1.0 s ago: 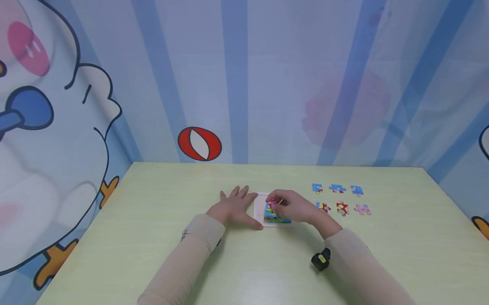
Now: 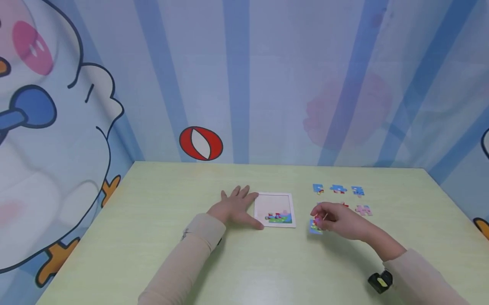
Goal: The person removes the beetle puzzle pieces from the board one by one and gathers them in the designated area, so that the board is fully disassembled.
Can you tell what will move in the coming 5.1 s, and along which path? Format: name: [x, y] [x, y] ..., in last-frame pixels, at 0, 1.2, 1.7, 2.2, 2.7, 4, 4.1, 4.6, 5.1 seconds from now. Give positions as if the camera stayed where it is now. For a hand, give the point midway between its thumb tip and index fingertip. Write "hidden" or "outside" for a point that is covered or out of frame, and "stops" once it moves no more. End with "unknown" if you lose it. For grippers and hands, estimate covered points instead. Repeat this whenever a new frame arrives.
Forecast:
blue, green and magenta corner puzzle piece: [316, 225] [327, 229] stops
right hand: [308, 215] [319, 220] [319, 221] [319, 219] [308, 210] [271, 209] [271, 209] [270, 212] [270, 214]

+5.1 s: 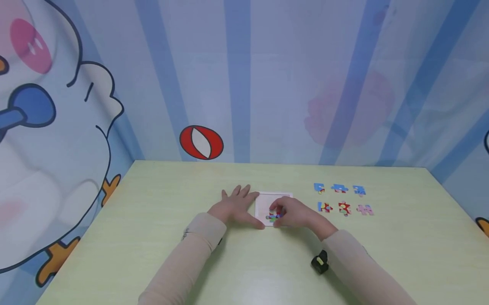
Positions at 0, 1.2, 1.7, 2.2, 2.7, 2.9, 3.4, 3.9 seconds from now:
green and multicolored edge puzzle piece: [274, 216] [274, 216] [274, 216] [287, 217] [320, 216] [331, 219] [349, 227] [350, 232]
right hand: [270, 213] [271, 210] [271, 206] [284, 207] [313, 208] [322, 211] [337, 218] [340, 222]

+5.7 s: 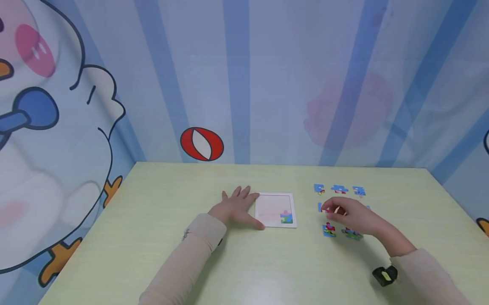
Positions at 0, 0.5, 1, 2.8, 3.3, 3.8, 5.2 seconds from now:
blue, green and pale pink corner puzzle piece: [287, 218] [287, 218] [287, 218] [287, 216] [289, 216] [318, 213] hidden
right hand: [317, 209] [296, 208] [284, 210] [279, 213] [284, 206] [310, 206] unknown

